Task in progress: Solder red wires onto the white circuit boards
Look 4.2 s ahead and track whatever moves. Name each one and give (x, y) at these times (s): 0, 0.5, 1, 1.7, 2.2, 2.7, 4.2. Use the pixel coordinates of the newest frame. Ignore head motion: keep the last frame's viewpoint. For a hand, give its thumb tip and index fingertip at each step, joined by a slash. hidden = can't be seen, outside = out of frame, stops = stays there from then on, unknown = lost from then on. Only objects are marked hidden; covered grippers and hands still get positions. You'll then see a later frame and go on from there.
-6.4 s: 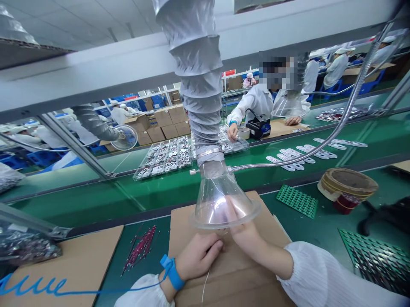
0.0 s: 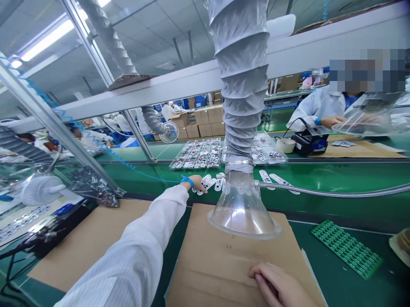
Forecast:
bunch of white oval circuit boards: (203, 184) (214, 209) (235, 257) (235, 256) (235, 258) (244, 258) hidden
pair of white oval circuit boards: (220, 182) (220, 182) (220, 182) (195, 185) (201, 201) (212, 231) (212, 231)
pair of white oval circuit boards: hidden hidden (216, 183) (216, 183) (216, 183) (216, 183) (129, 217)

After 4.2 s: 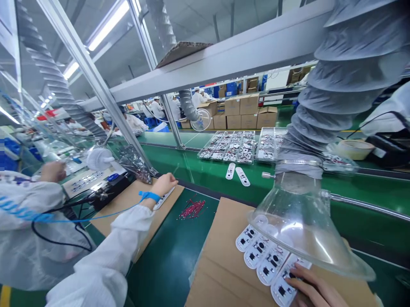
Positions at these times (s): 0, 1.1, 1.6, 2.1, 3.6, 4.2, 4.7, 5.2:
thin silver solder wire: hidden hidden hidden hidden outside (235, 280) (212, 261) (213, 259)
single white oval circuit board: (243, 177) (228, 174) (208, 175) (168, 193) (161, 206) stops
left hand: (179, 182)/(174, 182) (230, 183)/(226, 184) (208, 181)/(202, 180) (175, 202)/(175, 205) (255, 294)/(249, 302) (243, 247)/(238, 243) (239, 233)/(226, 238) (235, 235)/(238, 233)

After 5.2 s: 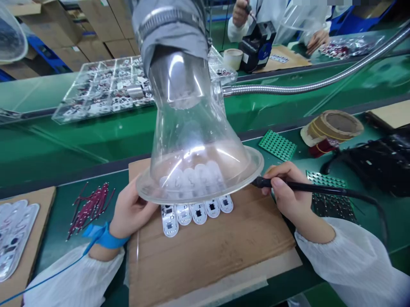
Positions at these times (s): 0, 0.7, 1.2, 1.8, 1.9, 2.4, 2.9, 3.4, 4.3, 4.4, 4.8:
black soldering iron: (285, 185) (278, 190) (278, 188) (271, 192) (271, 192) (269, 192) (265, 193) (259, 196) (255, 197) (256, 198) (254, 202)
thin silver solder wire: (138, 239) (140, 241) (139, 243) (139, 243) (139, 244) (137, 246) (136, 243) (136, 245) (133, 247) (133, 247) (129, 249)
left hand: (159, 191)/(161, 188) (165, 192)/(164, 191) (165, 190)/(161, 191) (169, 190)/(163, 193) (170, 190)/(163, 194) (165, 188)/(167, 187) (158, 187)/(156, 191) (163, 189)/(160, 192) (161, 188)/(158, 192) (162, 188)/(159, 192) (152, 188)/(148, 194)
right hand: (271, 177)/(268, 179) (259, 183)/(258, 184) (265, 181)/(263, 184) (254, 186)/(253, 187) (254, 187)/(253, 186) (252, 187)/(253, 187) (252, 187)/(251, 187) (243, 191)/(243, 190) (238, 193)/(238, 190) (237, 194)/(237, 190) (236, 195)/(239, 194)

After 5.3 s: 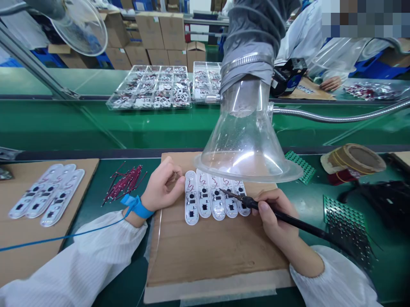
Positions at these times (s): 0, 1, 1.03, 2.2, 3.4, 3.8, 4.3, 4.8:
black soldering iron: (270, 211) (266, 210) (266, 210) (258, 209) (247, 209) (244, 210) (251, 211) (236, 213)
thin silver solder wire: (160, 222) (191, 180) (191, 180) (187, 178) (186, 180) (187, 179) (175, 182) (177, 186)
left hand: (184, 177)/(181, 181) (186, 177)/(184, 181) (186, 177)/(183, 181) (179, 172)/(177, 175) (180, 172)/(177, 177) (183, 174)/(180, 179) (168, 179)/(165, 183) (170, 183)/(168, 187)
right hand: (256, 202)/(258, 203) (256, 203)/(255, 201) (254, 204)/(254, 201) (246, 200)/(245, 201) (233, 198)/(233, 199) (230, 199)/(230, 201) (239, 201)/(239, 201) (224, 205)/(224, 204)

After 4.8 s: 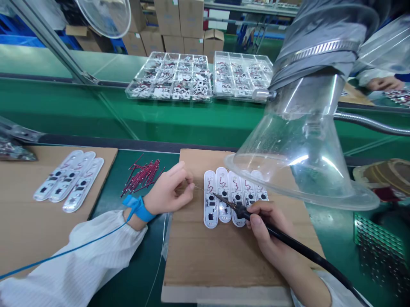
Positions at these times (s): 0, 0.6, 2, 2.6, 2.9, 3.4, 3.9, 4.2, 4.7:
black soldering iron: (264, 225) (262, 225) (264, 227) (284, 253) (332, 270) (360, 286) (351, 283) stops
thin silver solder wire: (199, 188) (199, 188) (195, 189) (247, 236) (237, 210) (205, 266) stops
left hand: (191, 183)/(190, 188) (192, 183)/(189, 189) (188, 182)/(186, 188) (234, 235)/(234, 241) (226, 207)/(228, 214) (230, 211)/(232, 217) stops
right hand: (250, 214)/(249, 213) (249, 215)/(248, 214) (252, 219)/(250, 213) (263, 234)/(262, 239) (311, 257)/(315, 246) (344, 268)/(336, 266) (328, 263)/(327, 261) (331, 266)/(328, 264) (326, 266)/(324, 262)

